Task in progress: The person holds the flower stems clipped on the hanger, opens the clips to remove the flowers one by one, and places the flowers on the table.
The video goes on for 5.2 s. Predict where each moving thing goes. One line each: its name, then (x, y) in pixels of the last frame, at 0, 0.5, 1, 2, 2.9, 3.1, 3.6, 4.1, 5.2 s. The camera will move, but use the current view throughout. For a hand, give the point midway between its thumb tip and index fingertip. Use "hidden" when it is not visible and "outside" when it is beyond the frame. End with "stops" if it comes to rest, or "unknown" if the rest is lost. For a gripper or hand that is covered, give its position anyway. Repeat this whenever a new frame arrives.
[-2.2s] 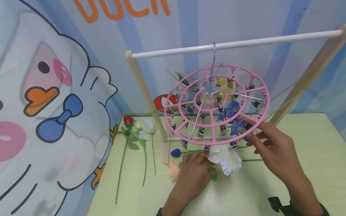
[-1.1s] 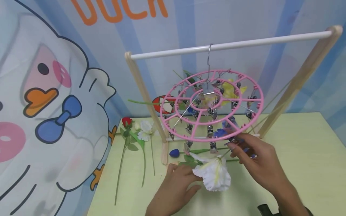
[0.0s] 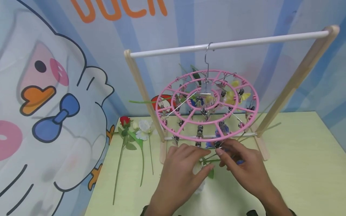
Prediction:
white iris with long stem: (205, 160) (204, 156) (209, 155) (214, 157) (204, 171) (202, 172) (202, 177) (201, 179) (198, 187)
left hand: (209, 156) (208, 154) (206, 154) (204, 158) (193, 169) (192, 170) (190, 175) (189, 177) (189, 185)
right hand: (214, 145) (214, 146) (216, 146) (221, 147) (225, 142) (226, 141) (226, 141) (226, 142) (233, 135)

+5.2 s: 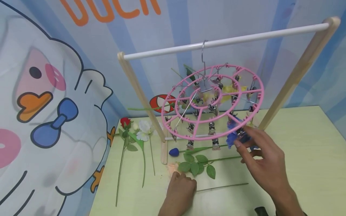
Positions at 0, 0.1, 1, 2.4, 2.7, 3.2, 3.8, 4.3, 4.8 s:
pink round clip hanger: (212, 101) (213, 101) (214, 100) (214, 100) (212, 100) (208, 103) (204, 106) (201, 106) (200, 107)
white iris with long stem: (197, 191) (198, 192) (192, 191) (184, 210) stops
blue iris with long stem: (238, 134) (238, 134) (238, 134) (238, 134) (235, 133) (225, 155) (223, 176) (208, 184) (201, 189)
left hand: (191, 185) (190, 187) (187, 189) (192, 182) (192, 182) (191, 183) (192, 181) (188, 158) (205, 164)
right hand: (233, 135) (234, 134) (272, 120) (247, 103) (245, 107) (241, 125) (235, 145) (223, 152) (214, 158)

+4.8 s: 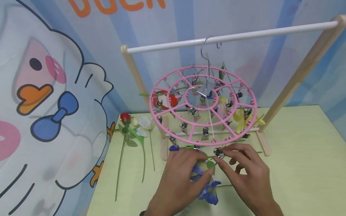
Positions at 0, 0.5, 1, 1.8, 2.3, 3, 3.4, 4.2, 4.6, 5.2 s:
blue iris with long stem: (207, 183) (206, 182) (208, 178) (214, 158) (215, 157) (216, 157) (214, 156) (206, 167) (202, 175) (199, 186)
left hand: (206, 161) (208, 161) (208, 156) (210, 155) (208, 153) (209, 152) (207, 152) (199, 160) (195, 169) (192, 180)
right hand: (215, 154) (212, 153) (214, 150) (222, 150) (217, 147) (217, 146) (217, 147) (223, 142) (229, 136) (235, 129)

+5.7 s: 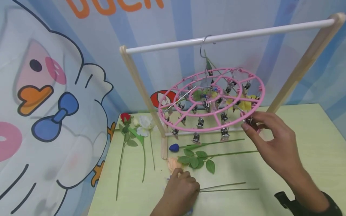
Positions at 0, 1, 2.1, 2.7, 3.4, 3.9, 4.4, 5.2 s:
blue iris with long stem: (200, 192) outside (187, 205) (184, 206) (182, 211) stops
left hand: (193, 185) (200, 212) (198, 210) (199, 212) (184, 176) (169, 141) (161, 117) (166, 114)
right hand: (239, 123) (248, 119) (248, 120) (248, 121) (251, 120) (237, 121) (212, 127) (210, 127)

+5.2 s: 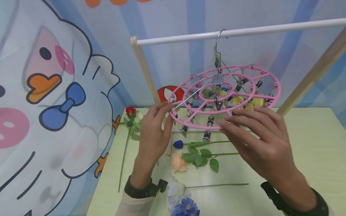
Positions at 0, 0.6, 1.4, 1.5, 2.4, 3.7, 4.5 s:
pink round clip hanger: (224, 97) (232, 99) (239, 101) (239, 101) (238, 99) (243, 95) (240, 94)
left hand: (173, 110) (178, 116) (185, 121) (186, 122) (206, 133) (236, 138) (241, 141)
right hand: (220, 125) (237, 128) (261, 130) (263, 129) (280, 116) (244, 142) (253, 135)

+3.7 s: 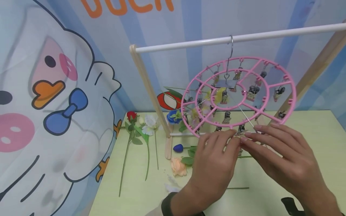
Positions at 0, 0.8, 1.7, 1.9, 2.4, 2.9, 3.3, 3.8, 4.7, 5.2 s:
open blue rose with leafy stem: (174, 117) (174, 117) (174, 117) (174, 117) (171, 115) (173, 114) (175, 113) (176, 112) stops
left hand: (234, 140) (238, 142) (178, 126) (176, 125) (177, 123) (176, 121) (177, 121) (181, 120) (186, 119) (188, 118)
right hand: (241, 143) (250, 137) (264, 134) (264, 133) (271, 130) (263, 133) (232, 144) (208, 142) (193, 143) (191, 144)

